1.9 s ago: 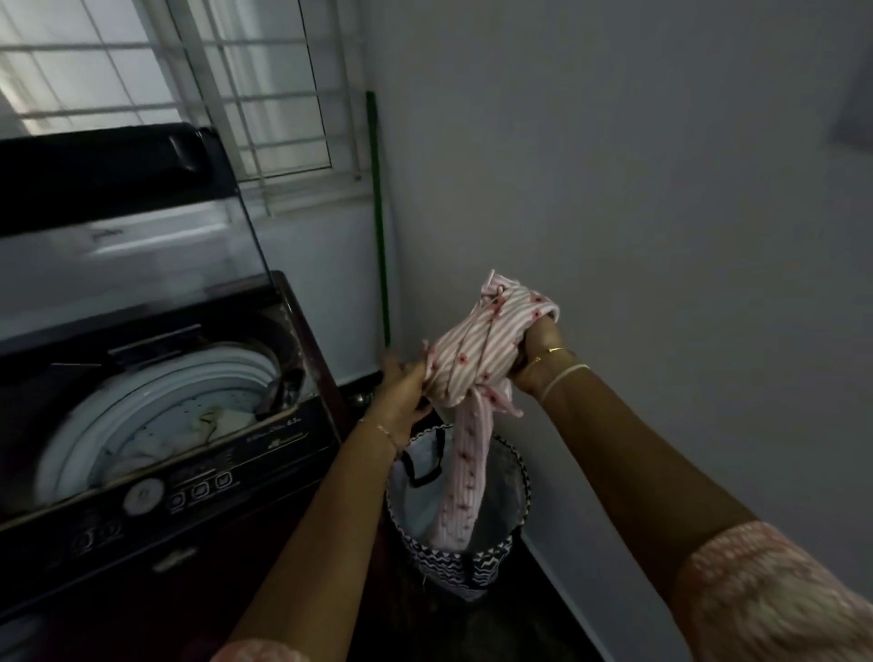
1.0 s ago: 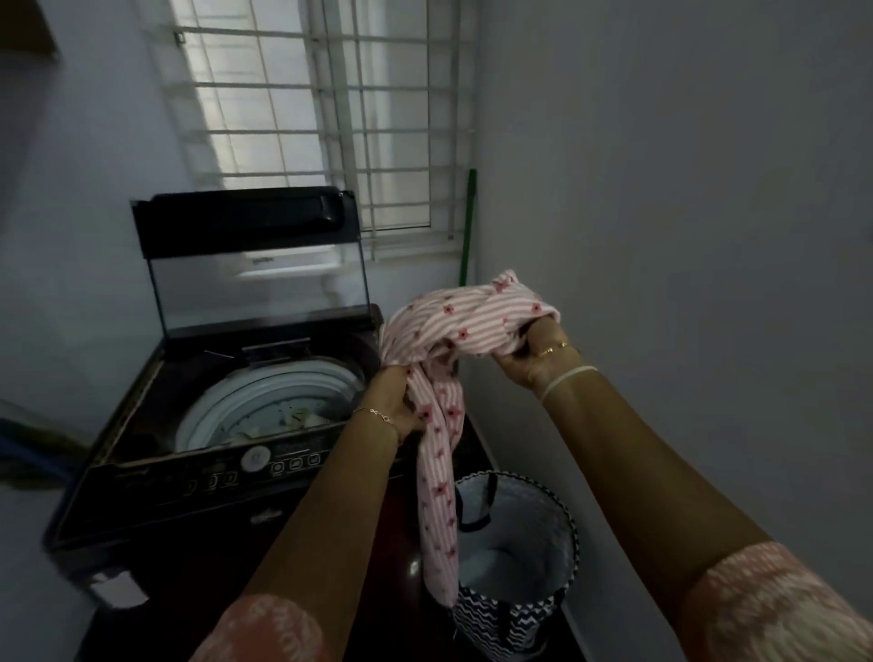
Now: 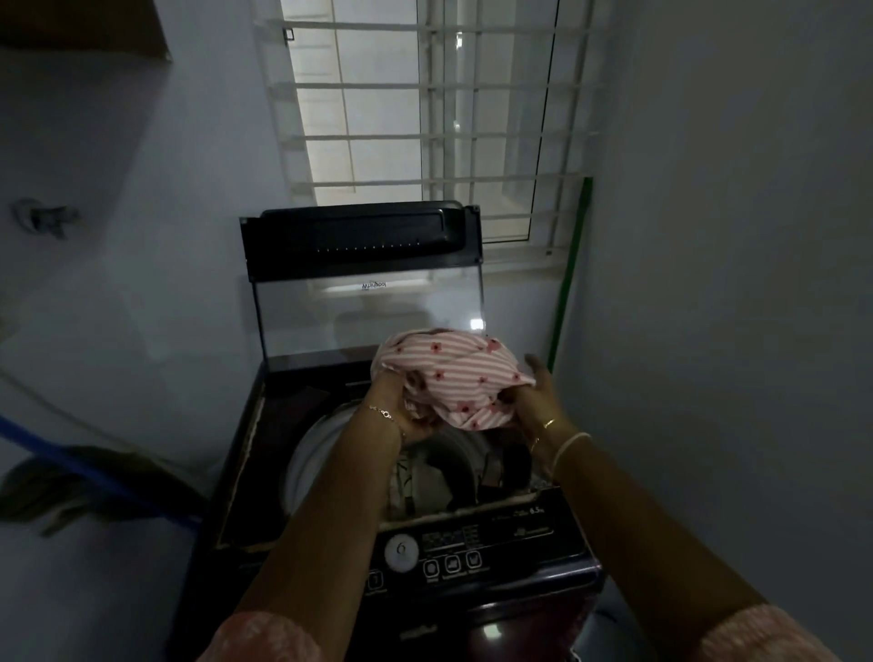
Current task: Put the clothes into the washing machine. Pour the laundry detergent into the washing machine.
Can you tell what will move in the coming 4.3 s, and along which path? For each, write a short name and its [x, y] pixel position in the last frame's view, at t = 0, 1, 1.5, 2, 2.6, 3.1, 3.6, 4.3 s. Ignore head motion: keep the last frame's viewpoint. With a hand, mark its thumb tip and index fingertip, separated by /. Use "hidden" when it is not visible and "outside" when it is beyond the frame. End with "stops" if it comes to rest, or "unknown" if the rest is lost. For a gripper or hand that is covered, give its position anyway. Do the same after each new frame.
pink striped floral garment: [453, 377] [417, 310] [391, 387] [396, 474] hidden hidden hidden hidden
left hand: [410, 358]/[438, 368] [439, 321]/[434, 325] [394, 386]/[405, 392] [380, 472]/[384, 466] [313, 471]/[311, 466] outside/[12, 656] outside outside
right hand: [501, 389]/[513, 363] [431, 272]/[414, 292] [403, 382]/[391, 397] [407, 463]/[408, 443] [350, 454]/[343, 452] [149, 537]/[155, 534] outside outside

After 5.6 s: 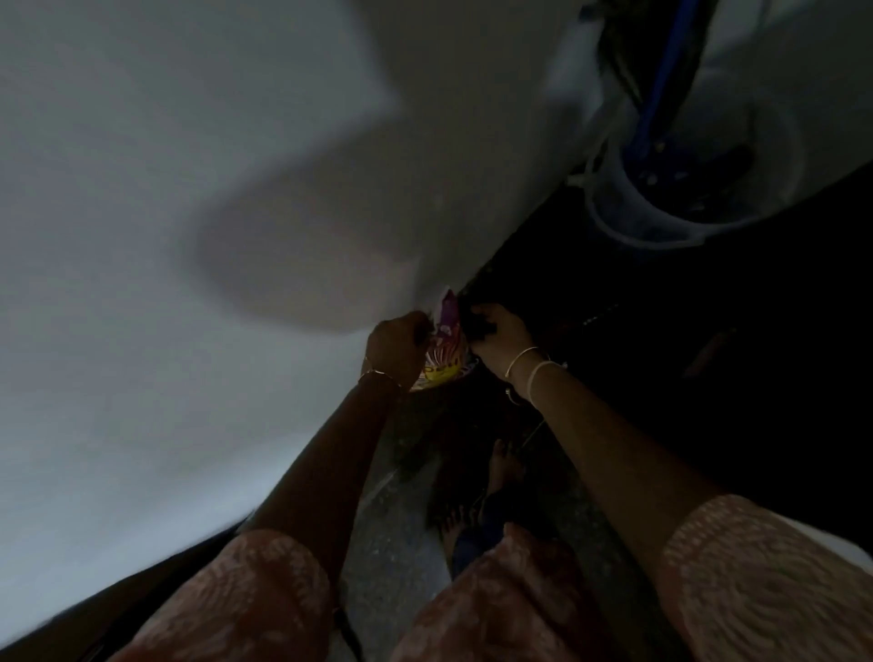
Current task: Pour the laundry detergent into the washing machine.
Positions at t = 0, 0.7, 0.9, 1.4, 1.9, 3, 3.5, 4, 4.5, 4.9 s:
colorful detergent packet: [445, 348] [578, 246] [791, 149] hidden hidden hidden hidden hidden hidden outside
left hand: [431, 331]/[427, 330] outside/[866, 46] unknown
right hand: [457, 343]/[466, 317] [696, 264]/[734, 170] unknown

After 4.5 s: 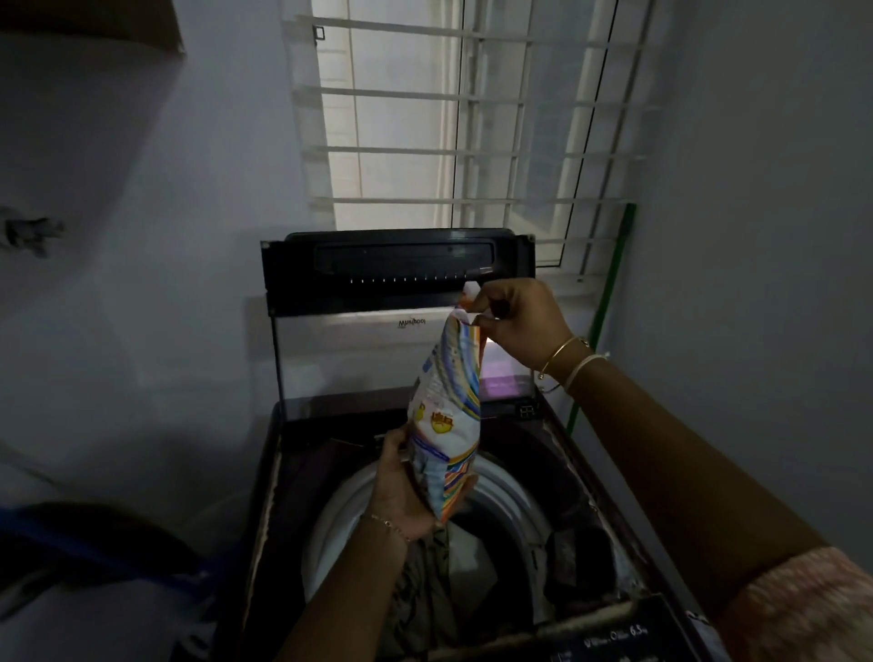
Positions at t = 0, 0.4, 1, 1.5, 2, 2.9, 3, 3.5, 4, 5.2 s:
colorful detergent packet: [447, 410] [453, 434] [504, 498] [495, 508] [497, 506] [511, 490] [511, 489] [510, 484] [513, 482] [520, 472]
left hand: [412, 429]/[455, 431] [413, 443]/[448, 446] [475, 495]/[478, 491] [460, 507]/[460, 500] [480, 499]/[460, 490] [486, 480]/[470, 464] [485, 480]/[472, 463] [486, 476]/[469, 456] [487, 473]/[468, 449] [499, 455]/[478, 429]
right hand: [465, 318]/[465, 319] [499, 368]/[486, 374] [556, 488]/[538, 461] [562, 517]/[547, 499] [563, 525]/[554, 507] [576, 516]/[568, 497] [576, 516]/[568, 496] [578, 515]/[569, 496] stops

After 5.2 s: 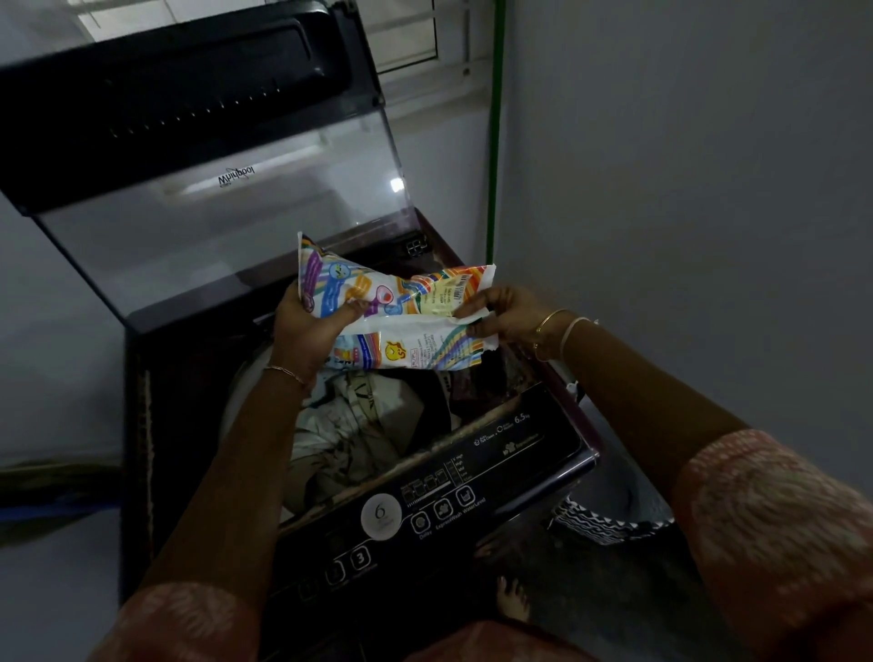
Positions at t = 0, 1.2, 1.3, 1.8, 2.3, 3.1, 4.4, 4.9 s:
colorful detergent packet: [396, 314] [380, 327] [377, 327] [381, 337] [338, 344] [193, 399] outside outside
left hand: [364, 304]/[338, 283] [344, 322]/[331, 309] [341, 325]/[333, 316] [350, 342]/[366, 339] [323, 346]/[359, 345] [259, 355]/[205, 305] outside outside
right hand: [469, 336]/[457, 318] [455, 325]/[439, 312] [452, 316]/[435, 307] [434, 286]/[422, 277] [339, 279]/[331, 264] [210, 287]/[188, 274] outside outside

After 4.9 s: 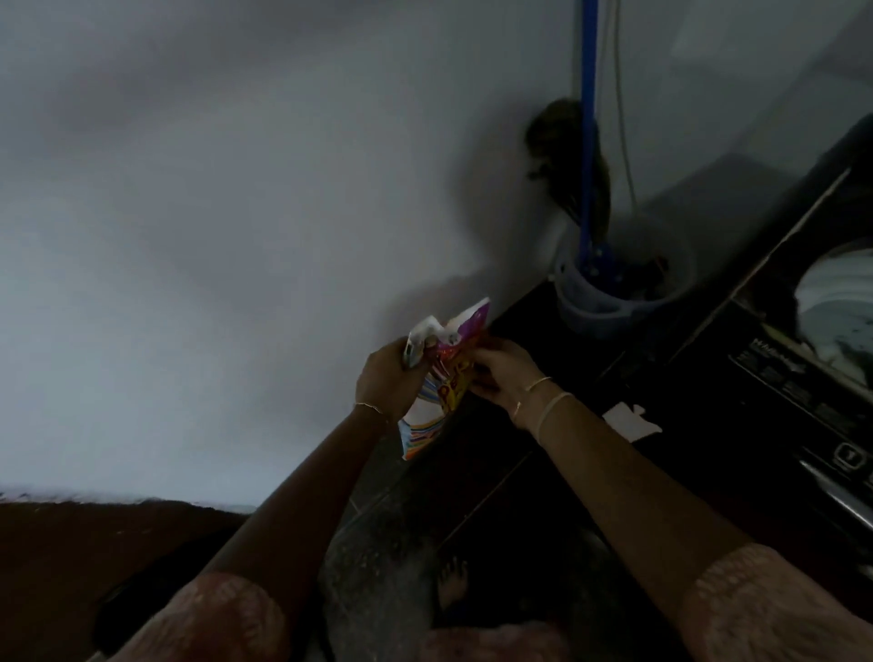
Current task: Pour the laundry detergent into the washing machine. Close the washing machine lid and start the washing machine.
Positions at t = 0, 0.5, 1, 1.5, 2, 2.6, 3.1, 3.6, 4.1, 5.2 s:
colorful detergent packet: [441, 378] [449, 373] [451, 368] [431, 366] [428, 354] [451, 366] stops
left hand: [429, 355]/[424, 353] [437, 366]/[439, 364] [440, 363]/[440, 368] [415, 360]/[410, 362] [424, 354]/[425, 358] [490, 275]/[495, 277] [791, 155]/[805, 158] outside outside outside
right hand: [460, 354]/[461, 342] [465, 360]/[465, 357] [462, 365]/[460, 361] [457, 367]/[449, 369] [454, 347]/[447, 349] [509, 283]/[502, 283] outside/[851, 159] outside outside outside

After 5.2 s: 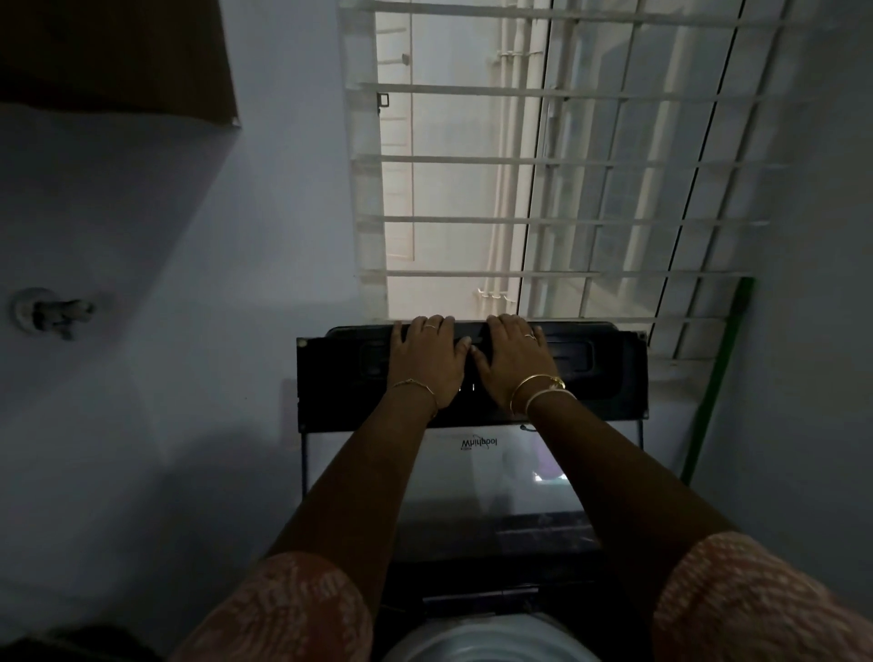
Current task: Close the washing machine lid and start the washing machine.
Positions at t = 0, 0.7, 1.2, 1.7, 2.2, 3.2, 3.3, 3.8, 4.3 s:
washing machine lid: [472, 434] [500, 470] [561, 630] outside outside outside outside outside outside
left hand: [464, 335]/[449, 314] [486, 342]/[461, 353] [535, 549]/[493, 530] outside outside outside outside outside outside
right hand: [472, 344]/[490, 318] [534, 368]/[525, 340] [629, 573]/[608, 543] outside outside outside outside outside outside

